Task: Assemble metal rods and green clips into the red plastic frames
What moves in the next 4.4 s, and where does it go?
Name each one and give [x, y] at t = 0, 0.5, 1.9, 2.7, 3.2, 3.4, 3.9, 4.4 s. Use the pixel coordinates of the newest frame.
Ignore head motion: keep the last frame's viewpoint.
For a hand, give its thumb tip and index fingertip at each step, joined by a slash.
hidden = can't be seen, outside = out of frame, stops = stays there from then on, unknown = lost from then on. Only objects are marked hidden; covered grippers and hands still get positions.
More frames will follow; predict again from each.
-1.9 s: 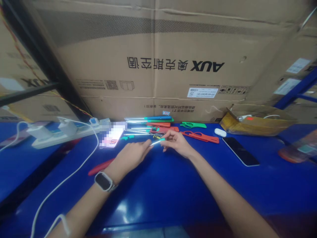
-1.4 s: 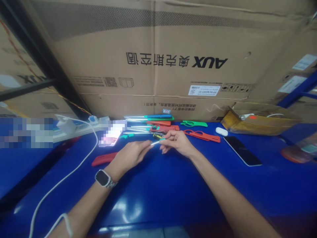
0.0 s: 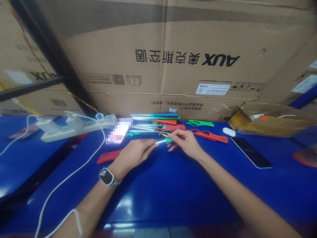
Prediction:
red plastic frame with metal rod: [117, 154] [115, 154] [123, 149] [120, 152] [125, 152] [123, 150] [142, 149] [147, 150]
green plastic clip: [169, 140] [166, 139] [169, 147] [163, 144] [160, 149] [164, 147] [164, 148] [159, 149]
left hand: [156, 147]/[157, 147] [156, 147]/[156, 148] [155, 151]/[158, 147] [158, 150]/[161, 148] [159, 150]/[165, 134] [159, 149]/[160, 129] [156, 150]/[154, 151] [152, 151]/[151, 149]
right hand: [167, 137]/[168, 140] [166, 141]/[167, 143] [169, 150]/[167, 149] [160, 151]/[162, 150] [161, 150]/[160, 152] [164, 148]/[164, 149] [163, 150]/[163, 149] [158, 150]/[160, 149]

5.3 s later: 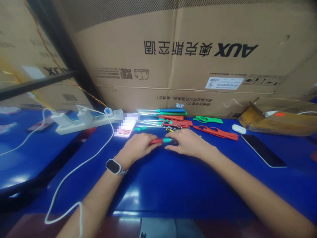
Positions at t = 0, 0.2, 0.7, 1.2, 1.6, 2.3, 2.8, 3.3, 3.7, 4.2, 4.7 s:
red plastic frame with metal rod: [156, 141] [157, 142] [156, 138] [164, 136] [166, 135] [165, 147] [167, 147] [161, 146] stops
green plastic clip: [167, 140] [166, 142] [164, 135] [155, 123] [151, 130] hidden hidden [140, 148] hidden hidden hidden
black and yellow screwdriver: [171, 130] [171, 130] [171, 130] [171, 130] [171, 130] [171, 130] [175, 131] [186, 107] [177, 112] [192, 111] [196, 117]
left hand: [160, 145]/[159, 144] [162, 146]/[157, 147] [165, 137]/[163, 139] [160, 125]/[161, 128] [159, 129]/[157, 140] [168, 148]/[168, 145] [166, 141]/[164, 141] [161, 129]/[166, 122] [161, 130]/[165, 123] [165, 129]/[166, 124] [164, 132]/[164, 134]
right hand: [167, 146]/[167, 142] [169, 145]/[171, 147] [170, 143]/[164, 130] [163, 145]/[166, 138] [168, 143]/[166, 134] [174, 145]/[170, 139] [175, 135]/[176, 132] [178, 110]/[182, 107] [172, 115]/[172, 112] [181, 114]/[185, 112] [184, 119]/[188, 118]

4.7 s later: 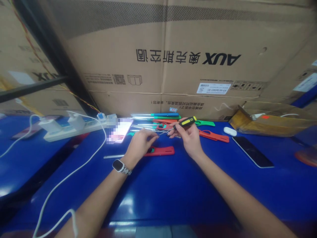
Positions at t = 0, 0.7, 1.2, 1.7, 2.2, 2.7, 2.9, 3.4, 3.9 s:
left hand: [158, 137]/[158, 138] [164, 143]/[161, 136] [166, 153]/[163, 148] [165, 147]/[161, 143] [163, 144]/[163, 146] stops
right hand: [175, 124]/[180, 123] [174, 125]/[175, 126] [175, 126]/[178, 124] [171, 127]/[173, 125] [172, 127]/[174, 125] [171, 128]/[174, 127] stops

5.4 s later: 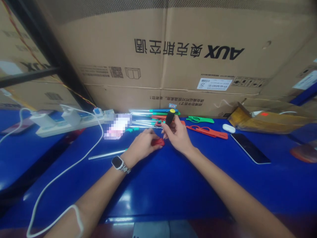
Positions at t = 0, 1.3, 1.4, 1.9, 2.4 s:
left hand: [162, 146]/[161, 142] [165, 134]/[166, 136] [165, 135]/[167, 137] [167, 134]/[163, 133] [166, 137]/[168, 136]
right hand: [162, 125]/[166, 124] [161, 124]/[162, 121] [163, 124]/[160, 120] [162, 127]/[162, 122] [166, 124]/[164, 119]

